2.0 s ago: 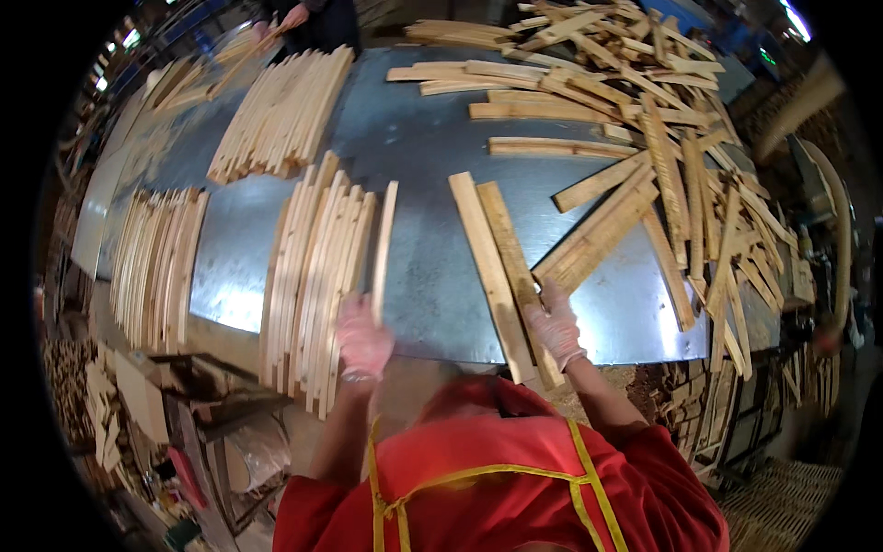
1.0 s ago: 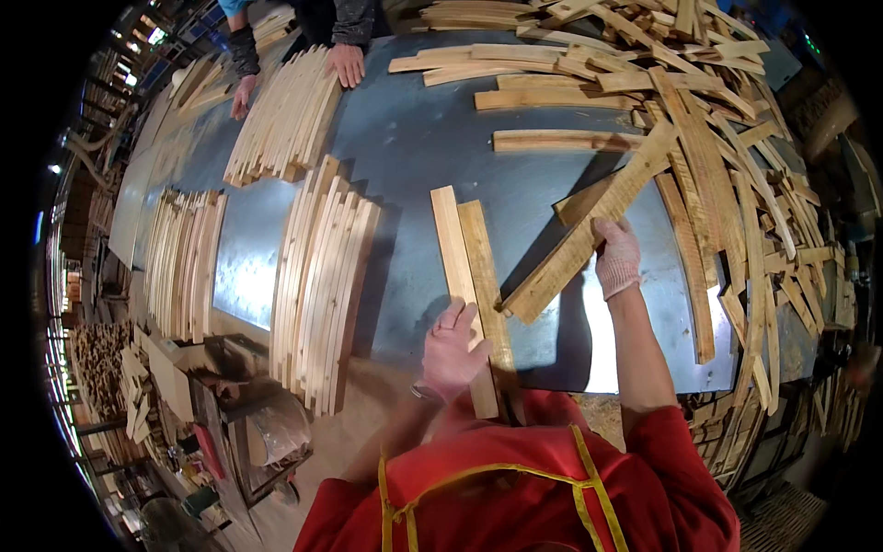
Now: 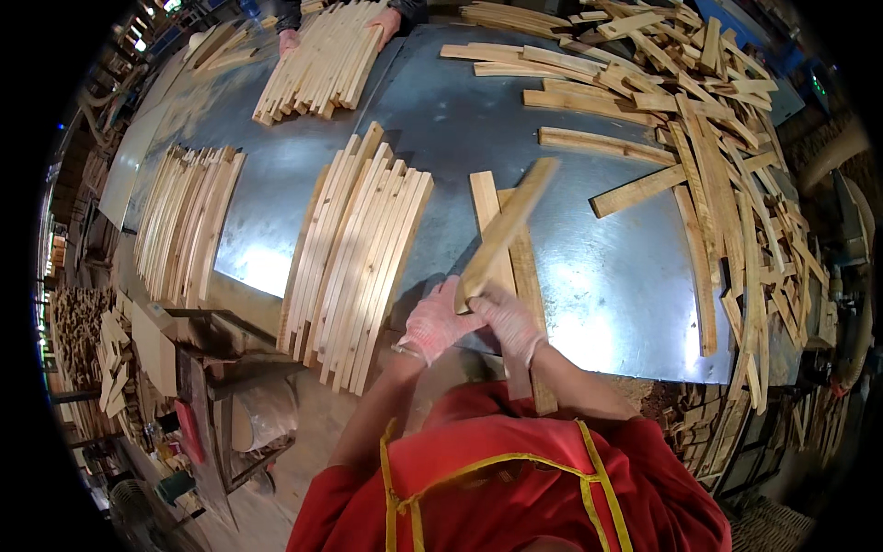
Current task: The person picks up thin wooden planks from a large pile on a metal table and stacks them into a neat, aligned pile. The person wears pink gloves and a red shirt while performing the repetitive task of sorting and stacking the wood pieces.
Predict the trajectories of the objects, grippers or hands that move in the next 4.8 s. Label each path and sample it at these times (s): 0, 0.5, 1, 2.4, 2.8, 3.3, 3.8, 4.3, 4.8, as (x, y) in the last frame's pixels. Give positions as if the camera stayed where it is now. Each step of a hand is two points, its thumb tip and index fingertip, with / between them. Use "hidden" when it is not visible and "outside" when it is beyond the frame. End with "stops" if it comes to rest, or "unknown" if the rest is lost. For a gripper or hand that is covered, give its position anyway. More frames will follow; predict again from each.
pale smooth wooden plank: (498, 273) (498, 273) (498, 255) (432, 242) (432, 247) (432, 247) hidden hidden hidden
rough tan wooden plank: (528, 290) (528, 290) (528, 290) (528, 290) (479, 266) (438, 255) (446, 250) hidden hidden
long tan wooden plank: (504, 232) (408, 253) (411, 260) hidden hidden hidden hidden hidden hidden
golden wooden plank: (640, 190) (640, 190) (656, 201) (445, 257) (441, 261) (441, 261) hidden hidden hidden
saw-marked wooden plank: hidden hidden hidden (644, 241) (607, 244) (588, 249) (498, 327) (390, 242) (384, 261)
orange-tan wooden plank: (697, 265) (697, 265) (697, 265) (697, 265) (697, 265) (697, 265) (697, 265) (687, 274) (577, 244)
pale wooden plank: hidden hidden hidden hidden hidden (729, 256) (729, 256) (718, 222) (646, 232)
left hand: (470, 311)/(452, 285) (391, 326)/(373, 295) (529, 315)/(511, 272) (409, 307)/(397, 277) (470, 327)/(439, 288) (419, 312)/(406, 279) (486, 328)/(489, 301) (417, 296)/(399, 256) (618, 293)/(609, 275)
right hand: (473, 302)/(470, 288) (625, 212)/(650, 201) (634, 215)/(658, 196) (591, 271)/(590, 239) (602, 257)/(614, 240) (577, 339)/(601, 303) (568, 355)/(561, 331) (690, 277)/(718, 257) (619, 302)/(634, 271)

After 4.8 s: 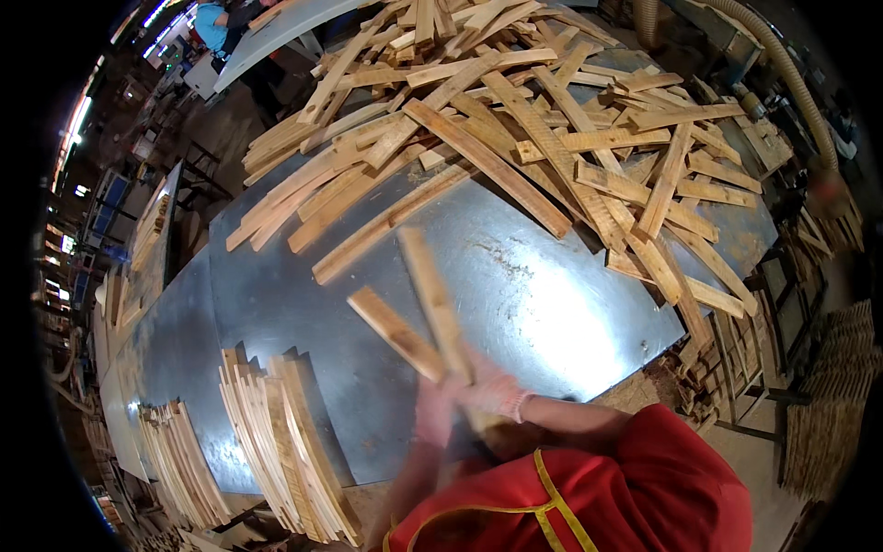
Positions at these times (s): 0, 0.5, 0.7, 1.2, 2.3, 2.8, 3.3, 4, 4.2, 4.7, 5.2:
saw-marked wooden plank: (286, 442) (286, 442) (286, 442) (295, 458) (283, 473) (283, 473) (283, 473) hidden hidden hidden hidden
orange-tan wooden plank: (407, 345) (347, 394) (332, 426) (341, 424) (341, 424) hidden hidden hidden hidden hidden hidden
pale wooden plank: (436, 306) (343, 387) (332, 426) (340, 433) (340, 433) (340, 433) hidden hidden hidden hidden hidden
long golden wooden plank: hidden (551, 155) (490, 246) (348, 382) hidden hidden hidden hidden hidden hidden hidden
rough golden wooden plank: hidden hidden hidden (454, 227) (382, 278) (314, 456) (313, 450) (310, 464) (287, 478) (268, 461) (275, 462)
tan wooden plank: hidden hidden hidden hidden hidden hidden hidden (404, 286) (404, 286) (404, 286) (382, 382)
left hand: (456, 377)/(447, 357) (360, 445)/(330, 427) (350, 466)/(317, 449) (311, 478)/(289, 472) (348, 484)/(319, 475) (377, 525)/(389, 516) (328, 511)/(339, 502) (328, 502)/(296, 490) (323, 503)/(289, 494) (322, 493)/(290, 488) (421, 430)/(384, 402)
right hand: (460, 386)/(466, 337) (579, 237)/(598, 209) (510, 346)/(505, 318) (405, 475)/(398, 459) (445, 256)/(434, 226) (331, 423)/(350, 413) (341, 442)/(347, 413) (338, 448)/(336, 439) (311, 469)/(315, 461) (408, 321)/(393, 288) (428, 299)/(416, 282)

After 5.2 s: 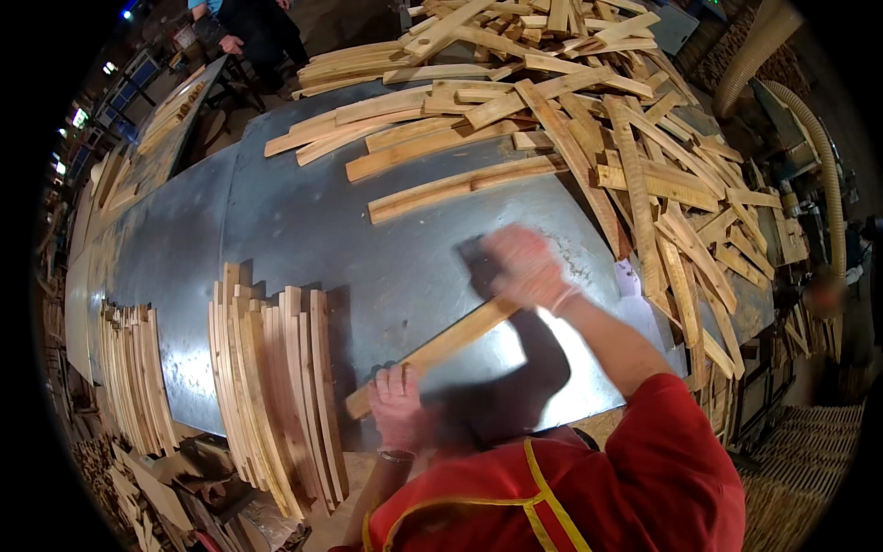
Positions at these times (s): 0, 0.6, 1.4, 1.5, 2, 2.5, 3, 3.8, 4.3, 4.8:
tan wooden plank: (439, 348) (387, 347) (258, 422) (268, 422) hidden hidden hidden hidden hidden hidden
long tan wooden plank: (575, 163) (563, 225) hidden hidden hidden hidden hidden hidden hidden hidden
long pale wooden plank: hidden hidden (217, 417) (217, 417) (229, 397) (218, 309) (223, 323) hidden hidden hidden
saw-marked wooden plank: hidden hidden hidden hidden hidden hidden hidden (728, 280) (726, 260) (470, 304)
left hand: (437, 405)/(409, 366) (419, 424)/(396, 397) (303, 445)/(300, 443) (302, 448)/(297, 447) (259, 455)/(262, 460) (233, 361)/(232, 362) (243, 414)/(241, 420) (357, 415)/(323, 382) (322, 413)/(300, 385) (359, 419)/(330, 387)
right hand: (498, 274)/(491, 253) (563, 251)/(580, 217) (312, 399)/(310, 363) (290, 423)/(299, 402) (311, 430)/(307, 416) (311, 425)/(312, 417) (325, 431)/(321, 403) (582, 278)/(596, 261) (682, 315)/(700, 311) (473, 408)/(493, 368)

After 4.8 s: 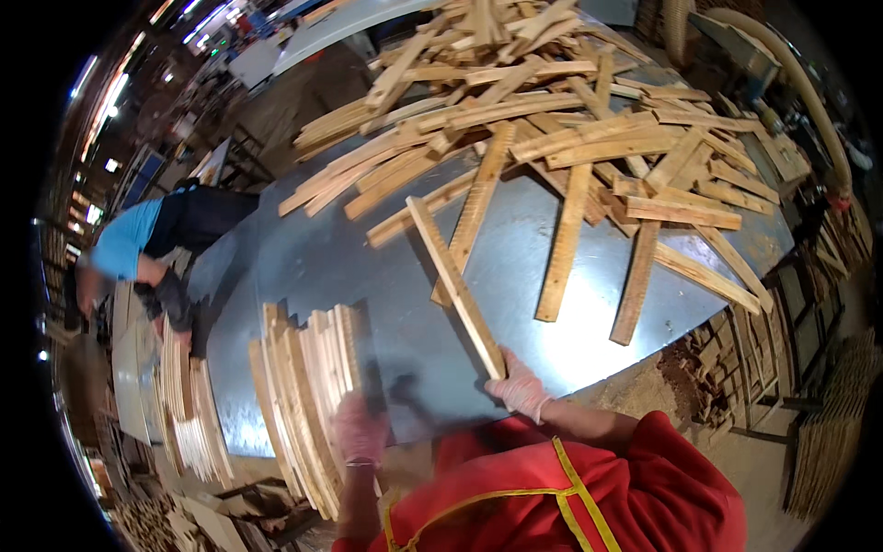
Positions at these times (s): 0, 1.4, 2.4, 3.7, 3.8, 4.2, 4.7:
saw-marked wooden plank: (457, 287) (358, 383) hidden hidden hidden hidden hidden
rough golden wooden plank: (473, 214) (484, 232) (365, 396) hidden hidden hidden hidden
golden wooden plank: (564, 241) (549, 212) (378, 392) hidden hidden hidden hidden
light yellow wooden plank: hidden (575, 197) (568, 226) (408, 356) (386, 376) (381, 389) (381, 389)
orange-brown wooden plank: (635, 280) (635, 280) (635, 280) (506, 311) (476, 320) (397, 308) (397, 308)
left hand: (392, 415)/(363, 391) (471, 337)/(465, 316) (434, 472)/(413, 451) (426, 428)/(405, 405) (406, 437)/(384, 417) (415, 426)/(390, 400) (431, 384)/(419, 368)
right hand: (484, 383)/(502, 348) (545, 227)/(557, 202) (524, 271)/(534, 246) (523, 332)/(527, 301) (482, 339)/(483, 304) (436, 317)/(371, 332) (493, 294)/(387, 323)

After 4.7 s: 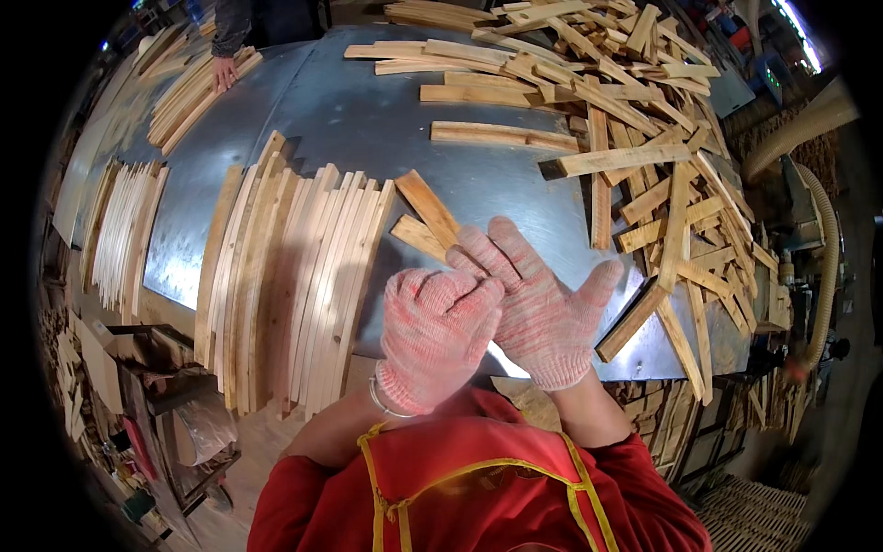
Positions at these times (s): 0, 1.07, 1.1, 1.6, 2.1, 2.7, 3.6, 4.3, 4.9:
orange-brown wooden plank: (430, 210) (430, 210) (430, 210) (430, 210) (430, 210) (430, 210) (397, 286) hidden hidden
light yellow wooden plank: (419, 237) (419, 237) (419, 237) (419, 237) (419, 237) (419, 237) (497, 298) hidden hidden
left hand: (489, 313)/(498, 290) (528, 279)/(524, 265) (522, 277)/(518, 263) (477, 424)/(477, 415) (473, 324)/(478, 295) (476, 270)/(468, 251) (403, 339)/(382, 302) (365, 329)/(347, 300) (399, 331)/(378, 298)
right hand: (628, 261)/(491, 222) (627, 270)/(536, 225) (622, 267)/(532, 224) (586, 276)/(476, 226) (593, 302)/(455, 259) (620, 265)/(591, 258) (485, 346)/(484, 323) (610, 275)/(625, 266) (661, 309)/(662, 301)

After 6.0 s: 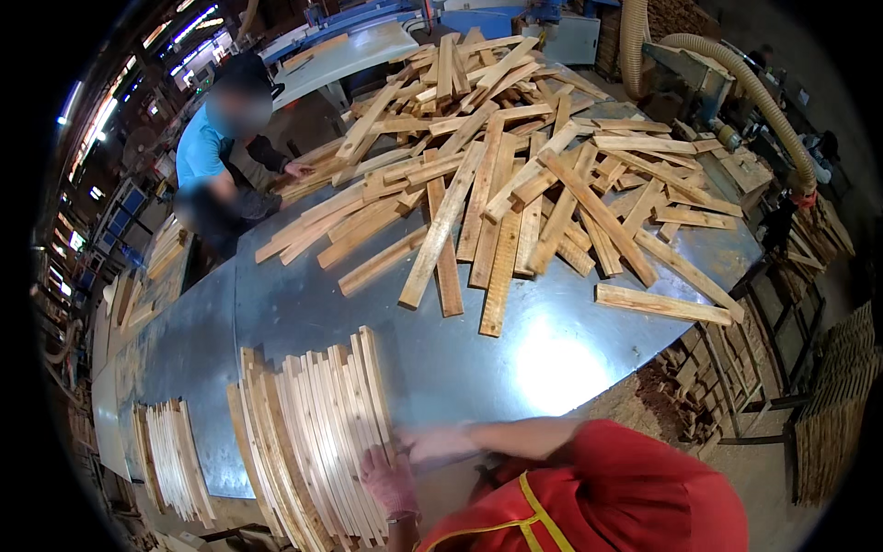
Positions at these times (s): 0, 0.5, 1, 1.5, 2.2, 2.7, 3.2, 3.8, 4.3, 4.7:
pale knotty wooden plank: (441, 224) (441, 224) (441, 228) (443, 380) hidden hidden hidden hidden hidden hidden
orange-tan wooden plank: (596, 217) (586, 196) (573, 199) (465, 371) hidden hidden hidden hidden hidden hidden
long tan wooden plank: (480, 186) (480, 186) (480, 186) (480, 186) (480, 186) (476, 204) hidden hidden hidden hidden
long pale wooden plank: hidden hidden hidden hidden (631, 217) (603, 192) (588, 238) (405, 397) (405, 396) hidden
pale rough wooden plank: (662, 305) (662, 305) (662, 305) (662, 305) (662, 305) (662, 305) (662, 305) (662, 305) (667, 327) (659, 288)
pale smooth wooden plank: hidden (616, 131) (616, 131) (616, 131) (616, 131) (616, 131) (616, 131) (616, 131) (616, 131) (609, 169)
left hand: (403, 459)/(379, 447) (418, 307)/(381, 279) (461, 287)/(430, 261) (477, 454)/(462, 442) (446, 429)/(417, 398) (485, 281)/(454, 268) (505, 306)/(505, 304) (411, 439)/(387, 414) (494, 344)/(481, 321) (534, 270)/(532, 266)
right hand: (410, 455)/(407, 452) (603, 218)/(621, 192) (577, 232)/(581, 214) (461, 401)/(472, 407) (577, 287)/(581, 276) (611, 273)/(622, 247) (558, 295)/(557, 273) (574, 354)/(575, 336) (656, 346)/(658, 334) (655, 310)/(638, 296)

